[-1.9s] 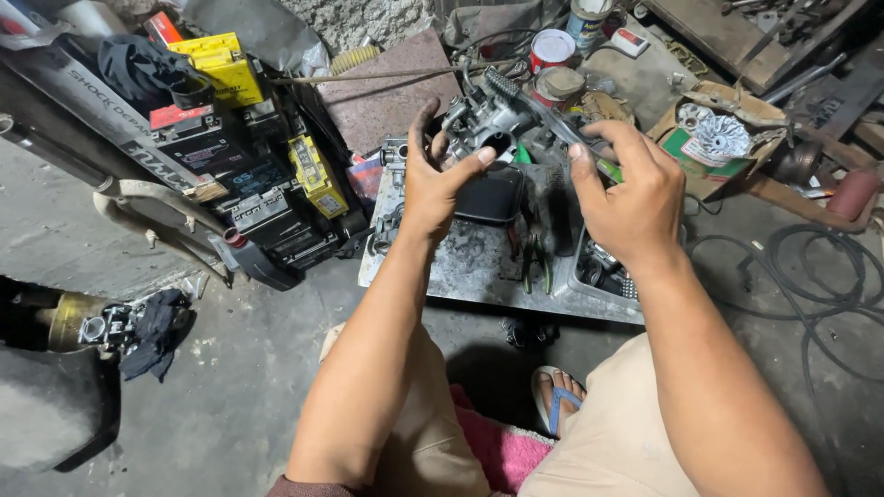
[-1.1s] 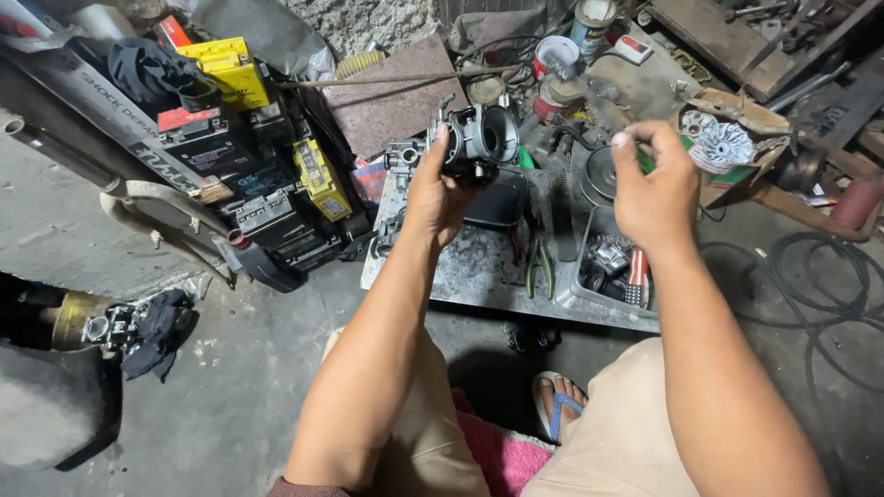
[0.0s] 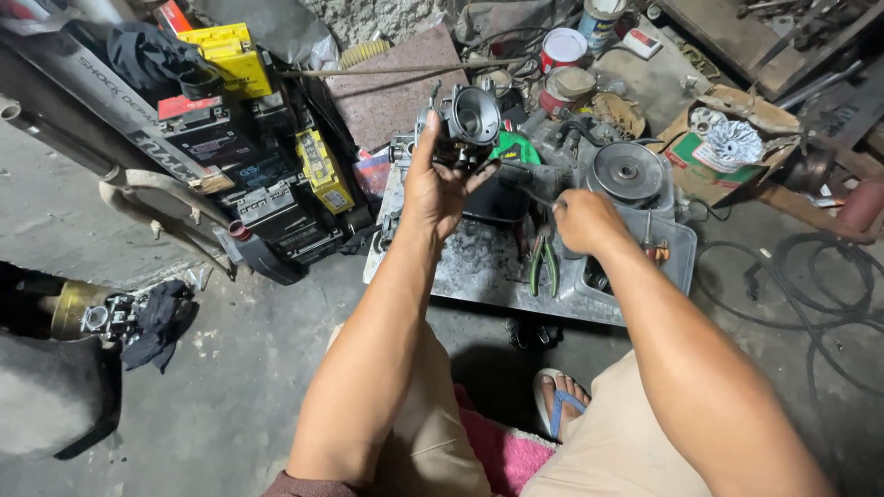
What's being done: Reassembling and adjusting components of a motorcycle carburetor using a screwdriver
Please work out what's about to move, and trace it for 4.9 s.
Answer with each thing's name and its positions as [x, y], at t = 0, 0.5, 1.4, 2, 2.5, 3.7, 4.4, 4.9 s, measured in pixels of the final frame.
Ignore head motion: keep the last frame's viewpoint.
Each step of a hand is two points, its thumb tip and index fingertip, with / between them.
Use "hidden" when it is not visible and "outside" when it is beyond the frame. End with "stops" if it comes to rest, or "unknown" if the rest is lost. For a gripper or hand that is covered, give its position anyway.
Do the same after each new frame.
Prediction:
green-handled toothbrush: [540, 193] [559, 164] [562, 163] [572, 154] stops
left hand: [428, 113]/[463, 123] [428, 115]/[448, 124] [471, 121]/[435, 114] [479, 136]/[433, 117] [482, 124]/[436, 108] [452, 131]/[434, 135] [453, 127]/[432, 134] [456, 124]/[436, 129]
right hand: [558, 210]/[558, 212] [568, 189]/[569, 191] [585, 171]/[598, 171] [592, 156]/[606, 165] [597, 165]/[606, 193] [590, 168]/[613, 177] [594, 162]/[612, 170] [591, 162]/[612, 169]

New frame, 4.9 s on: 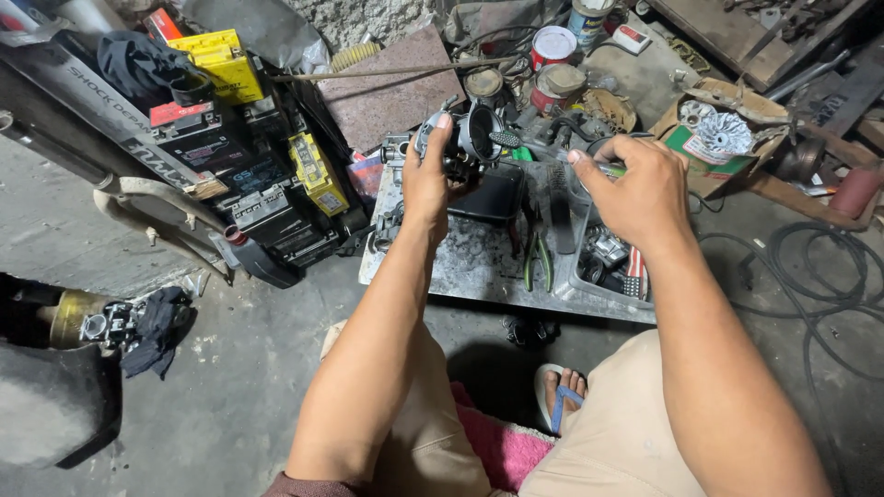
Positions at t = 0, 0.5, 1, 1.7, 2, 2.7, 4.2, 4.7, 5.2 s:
left hand: [444, 123]/[426, 130] [445, 120]/[431, 126] [441, 128]/[425, 133] [440, 119]/[429, 121] [438, 117]/[429, 118] [442, 121]/[434, 118] [464, 126]/[433, 123] [446, 119]/[466, 131] [457, 126]/[438, 124]
right hand: [578, 157]/[599, 164] [578, 157]/[599, 165] [577, 156]/[599, 164] [580, 157]/[603, 166] [582, 156]/[606, 164] [574, 162]/[601, 167] [565, 166]/[588, 176] [573, 155]/[603, 160] [563, 170]/[587, 182]

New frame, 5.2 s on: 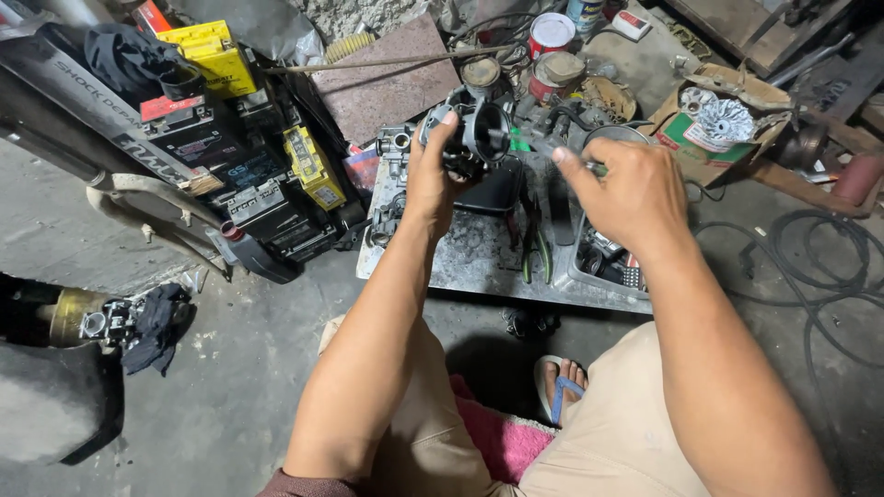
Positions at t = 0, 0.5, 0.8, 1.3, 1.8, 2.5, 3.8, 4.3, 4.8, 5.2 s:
green-handled toothbrush: [544, 145] [542, 153] [539, 165] [542, 160] [543, 153] [544, 160] [531, 146] [541, 143] [553, 134] [539, 142]
left hand: [451, 115]/[433, 113] [448, 119]/[421, 118] [478, 125]/[443, 110] [466, 123]/[432, 112] [465, 117]/[427, 109] [465, 115]/[424, 106] [434, 103]/[471, 125] [437, 101]/[472, 125] [418, 103]/[464, 133] [432, 99]/[464, 123]
right hand: [560, 159]/[585, 171] [557, 159]/[582, 150] [540, 183]/[566, 192] [557, 172]/[571, 174] [561, 152]/[582, 171] [560, 181]/[578, 174] [551, 155]/[556, 160] [557, 154]/[568, 154] [572, 145]/[583, 155] [559, 156]/[555, 150]

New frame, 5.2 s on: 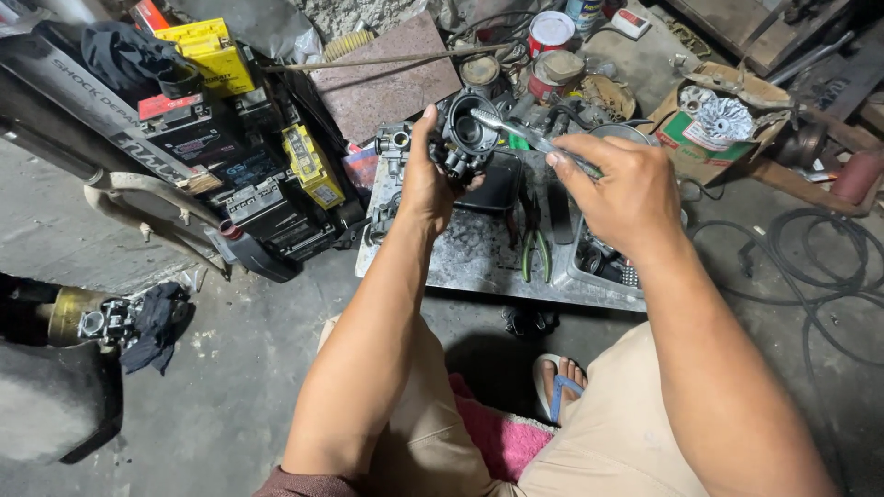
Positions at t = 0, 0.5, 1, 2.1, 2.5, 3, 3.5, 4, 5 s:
silver metal carburetor: [463, 137] [461, 130] [454, 124] [445, 124] [445, 126] [454, 131] [457, 132] [464, 134] [470, 139]
green-handled toothbrush: [537, 142] [547, 150] [588, 127] [527, 176] [553, 138] [525, 136] [533, 136] [532, 136] [538, 144]
left hand: [430, 100]/[463, 123] [443, 111]/[426, 116] [448, 115]/[431, 115] [413, 104]/[442, 118] [405, 109]/[448, 125] [415, 111]/[459, 127] [421, 116]/[472, 135] [427, 118]/[484, 142] [427, 113]/[486, 146]
right hand: [558, 157]/[554, 150] [570, 160]/[561, 166] [594, 152]/[593, 145] [538, 190]/[539, 198] [559, 154]/[559, 159] [541, 146]/[550, 143] [547, 144]/[556, 144] [546, 147]/[553, 148] [554, 150]/[563, 156]

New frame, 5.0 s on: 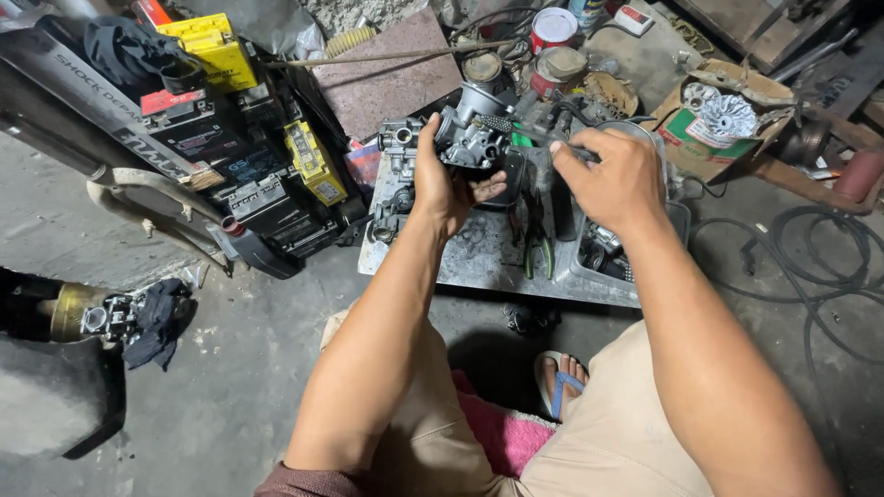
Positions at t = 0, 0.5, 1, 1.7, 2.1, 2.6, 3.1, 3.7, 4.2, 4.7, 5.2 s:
silver metal carburetor: [475, 134] [474, 134] [465, 133] [472, 134] [468, 131] [468, 131] [470, 132] [477, 138] [482, 141] [489, 155] [490, 161]
left hand: [432, 108]/[491, 142] [436, 108]/[488, 145] [423, 106]/[485, 143] [436, 111]/[491, 145] [426, 109]/[486, 142] [427, 110]/[484, 141] [425, 109]/[485, 142] [438, 109]/[494, 145] [446, 109]/[491, 146] [463, 108]/[473, 141] [470, 118]/[476, 158]

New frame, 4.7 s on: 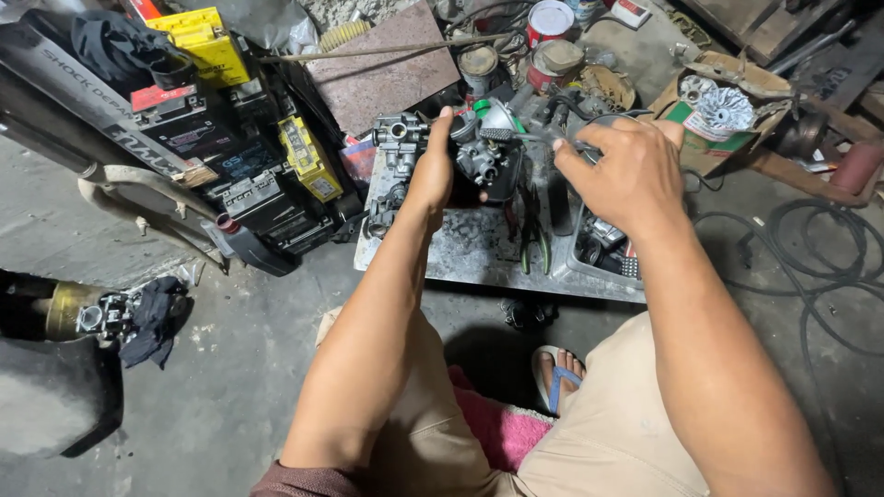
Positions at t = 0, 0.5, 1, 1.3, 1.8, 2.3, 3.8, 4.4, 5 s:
silver metal carburetor: [483, 149] [486, 155] [485, 151] [482, 138] [481, 138] [468, 131] [477, 131] [472, 130] [443, 120]
green-handled toothbrush: [543, 141] [539, 144] [543, 139] [553, 126] [536, 143] [554, 123] [532, 148] [541, 132] [507, 152]
left hand: [457, 102]/[468, 135] [464, 112]/[471, 152] [464, 105]/[474, 145] [442, 103]/[485, 149] [444, 104]/[481, 140] [426, 107]/[485, 137] [447, 93]/[466, 130] [426, 100]/[488, 134] [387, 110]/[453, 126]
right hand: [558, 143]/[573, 139] [546, 147]/[570, 140] [556, 140]/[573, 136] [568, 133]/[584, 128] [547, 148]/[566, 137] [569, 132]/[580, 135] [544, 152]/[567, 145] [557, 138]/[573, 137] [527, 167]/[543, 172]

